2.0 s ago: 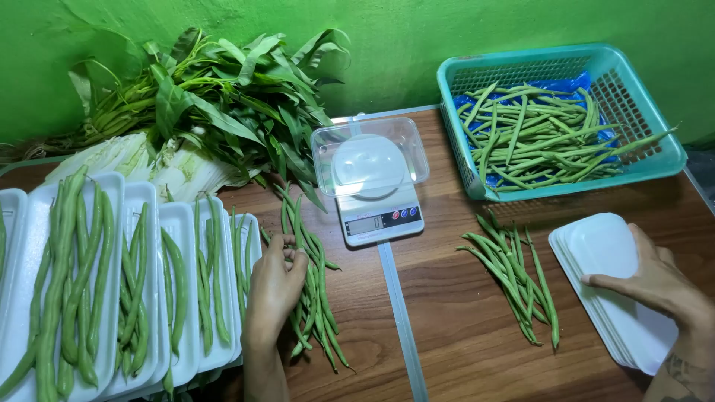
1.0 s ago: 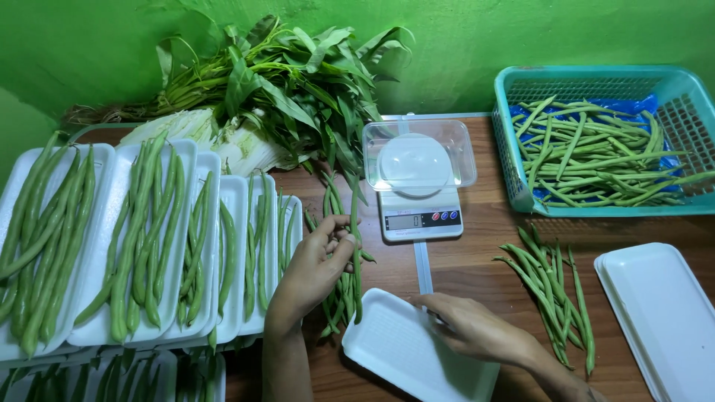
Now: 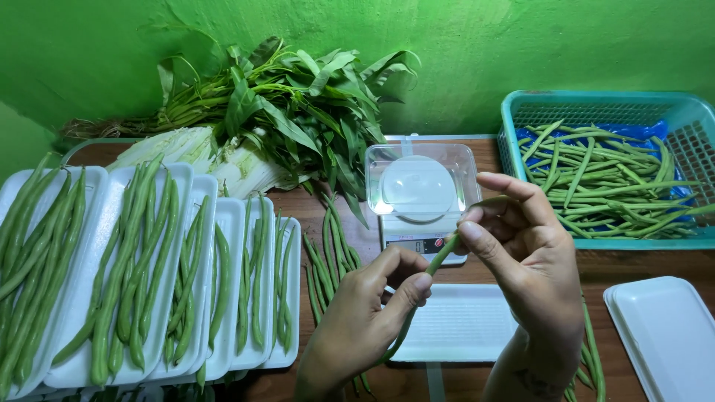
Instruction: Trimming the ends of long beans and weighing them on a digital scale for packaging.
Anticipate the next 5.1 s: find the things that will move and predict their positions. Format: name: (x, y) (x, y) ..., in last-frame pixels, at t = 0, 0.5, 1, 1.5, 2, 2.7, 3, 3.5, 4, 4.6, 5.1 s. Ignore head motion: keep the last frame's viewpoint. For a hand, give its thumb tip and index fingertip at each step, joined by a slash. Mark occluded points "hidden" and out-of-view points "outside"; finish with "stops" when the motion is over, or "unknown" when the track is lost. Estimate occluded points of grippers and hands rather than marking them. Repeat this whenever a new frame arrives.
green bean: (433, 268) (457, 260) (446, 264) (509, 253) (522, 249) (455, 247) (454, 187) (423, 185) stops
green bean: hidden hidden hidden hidden hidden hidden hidden hidden hidden (435, 258) (383, 305)
left hand: (428, 276)/(427, 280) (456, 268)/(457, 274) (439, 278)/(444, 274) (448, 291)/(454, 291) (412, 299)/(429, 273) (375, 255)/(384, 241) (358, 249)/(343, 207) (345, 248)/(334, 212) (349, 250)/(346, 216) (396, 271)/(391, 264) (369, 248)/(376, 239)
right hand: (465, 229)/(481, 180) (462, 247)/(478, 202) (497, 249)/(519, 187) (573, 213)/(606, 176) (618, 208)/(654, 179) (507, 258)/(505, 245) (499, 200)/(504, 190) (450, 192)/(453, 184) (352, 263)/(353, 239) (492, 246)/(493, 239) (419, 319)/(406, 294)

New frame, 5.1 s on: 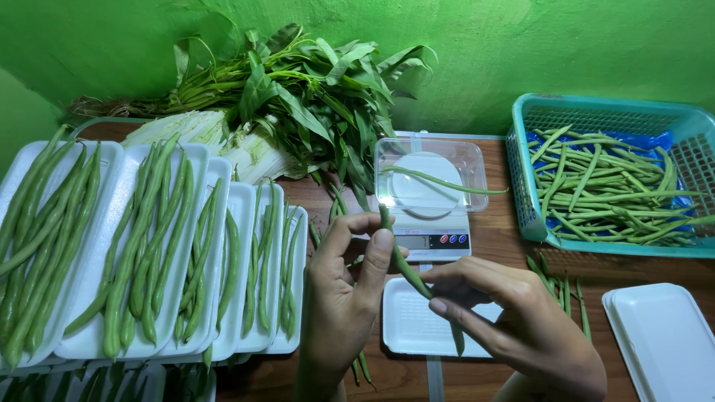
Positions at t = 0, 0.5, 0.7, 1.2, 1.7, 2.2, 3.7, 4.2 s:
green bean: (417, 283) (433, 303) (466, 267) (457, 258) (432, 191) (424, 189) stops
green bean: hidden hidden hidden hidden hidden hidden (463, 253) (499, 243)
left hand: (387, 235)/(392, 228) (448, 271)/(453, 260) (460, 286)/(466, 266) (399, 249)/(408, 235) (361, 235)/(349, 196) (349, 233)/(336, 194) (446, 280)/(454, 270) (422, 287)/(440, 261)
right hand: (431, 309)/(418, 285) (459, 255)/(455, 244) (518, 226)/(516, 222) (507, 271)/(492, 245) (459, 201)/(479, 172) (352, 244)/(353, 234) (496, 223)/(490, 212) (576, 211)/(589, 192)

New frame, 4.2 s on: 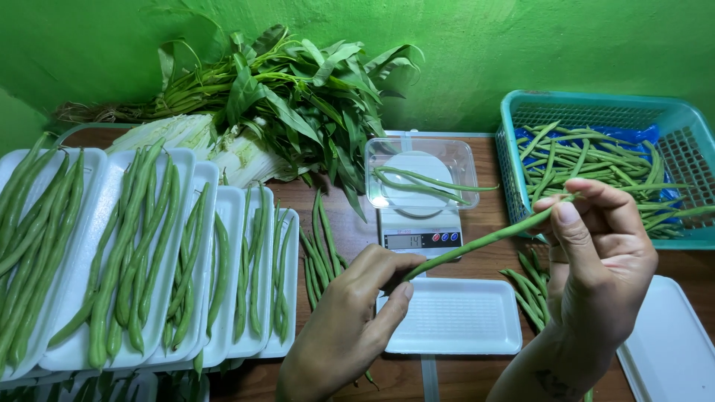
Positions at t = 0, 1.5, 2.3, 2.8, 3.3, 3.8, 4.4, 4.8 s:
green bean: (486, 240) (423, 180) (419, 182) (419, 182) (419, 182) (419, 182) hidden hidden
green bean: hidden hidden (351, 260) (380, 248) (364, 281) (365, 280) (427, 171) (413, 183)
left hand: (411, 286)/(429, 259) (335, 236)/(322, 197) (367, 245)/(362, 213) (397, 262)/(398, 255) (371, 245)/(366, 235) (355, 237)/(357, 224) (329, 239)/(303, 195) (328, 241)/(315, 202)
right hand: (562, 206)/(574, 187) (470, 201)/(474, 175) (381, 239)/(382, 232) (434, 234)/(413, 215) (404, 312)/(427, 307) (420, 301)/(422, 292) (466, 183)/(463, 177) (336, 246)/(345, 242)

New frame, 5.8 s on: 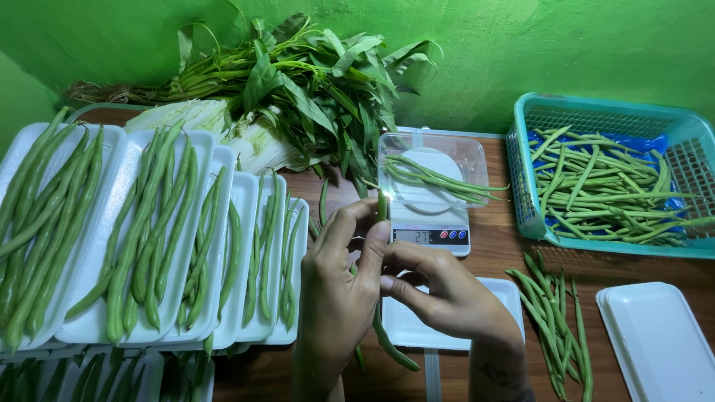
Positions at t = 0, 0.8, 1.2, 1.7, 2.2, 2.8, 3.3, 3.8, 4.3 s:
green bean: (379, 293) (497, 235) (532, 231) (515, 235) (474, 170) (472, 184) stops
green bean: hidden hidden hidden hidden hidden hidden hidden (399, 274) (443, 265)
left hand: (383, 228)/(382, 206) (446, 279)/(453, 259) (426, 276)/(436, 257) (394, 252)/(406, 241) (364, 233)/(346, 187) (351, 233)/(338, 192) (349, 230)/(341, 190) (369, 223)/(362, 200) (443, 265)/(448, 255)
right hand: (379, 281)/(363, 269) (562, 198)/(562, 191) (649, 200)/(652, 200) (444, 239)/(428, 213) (463, 165)/(457, 159) (338, 237)/(340, 217) (340, 243)/(336, 216) (408, 291)/(397, 235) (476, 215)/(466, 206)

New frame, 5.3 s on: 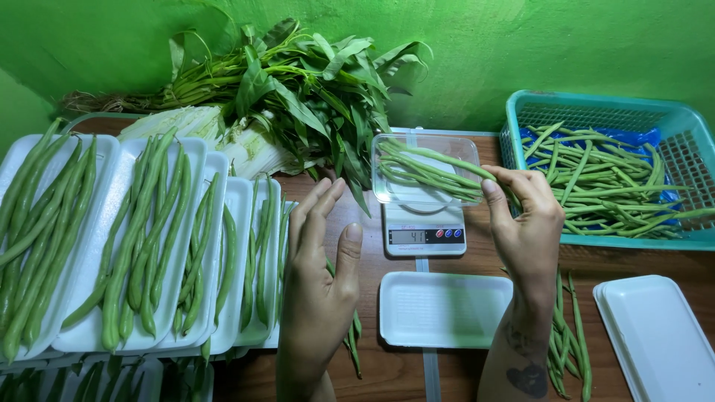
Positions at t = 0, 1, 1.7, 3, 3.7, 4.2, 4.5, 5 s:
green bean: (464, 165) (441, 172) (441, 172) (441, 172) hidden hidden hidden hidden
green bean: hidden hidden (386, 240) (459, 238) (438, 173) hidden hidden hidden
small pile of green beans: (352, 324) (352, 324) (352, 324) (352, 324) (352, 324) (352, 324) (352, 324) (344, 265)
left hand: (351, 226)/(340, 183) (330, 228)/(320, 186) (353, 226)/(348, 192) (390, 250)/(403, 243) (348, 228)/(333, 186) (347, 229)/(334, 190) (365, 224)/(363, 197) (328, 268)/(332, 251)
right hand: (486, 182)/(486, 167) (321, 255)/(334, 254) (375, 237)/(363, 233) (537, 213)/(542, 202) (480, 185)/(508, 152) (493, 195)/(501, 174) (486, 202)/(489, 184) (358, 336)/(352, 316)

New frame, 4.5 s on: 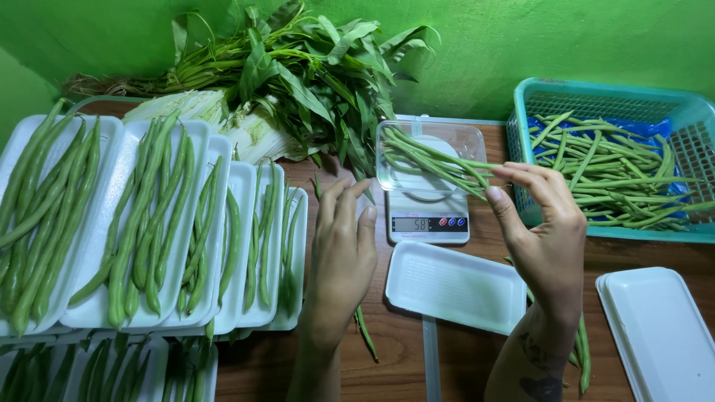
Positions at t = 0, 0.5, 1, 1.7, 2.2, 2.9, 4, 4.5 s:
white foam tray: (456, 288) (456, 288) (456, 288) (432, 287) stops
bunch of green beans: (439, 162) (439, 162) (439, 162) (439, 162) (437, 158) (438, 260) (428, 284) (429, 284)
small pile of green beans: (360, 318) (348, 254) (347, 264) (341, 263) stops
left hand: (369, 210)/(367, 183) (331, 255)/(335, 239) (339, 289)/(342, 262) (414, 332)/(427, 305) (431, 324)/(429, 303) (431, 324)/(430, 310) (458, 291)/(452, 265) (457, 292)/(448, 257)
right hand: (491, 190)/(495, 172) (360, 322)/(354, 302) (368, 288)/(363, 266) (443, 199)/(439, 192) (438, 181)/(430, 147) (453, 279)/(425, 251) (464, 307)/(460, 288) (471, 276)/(463, 264)

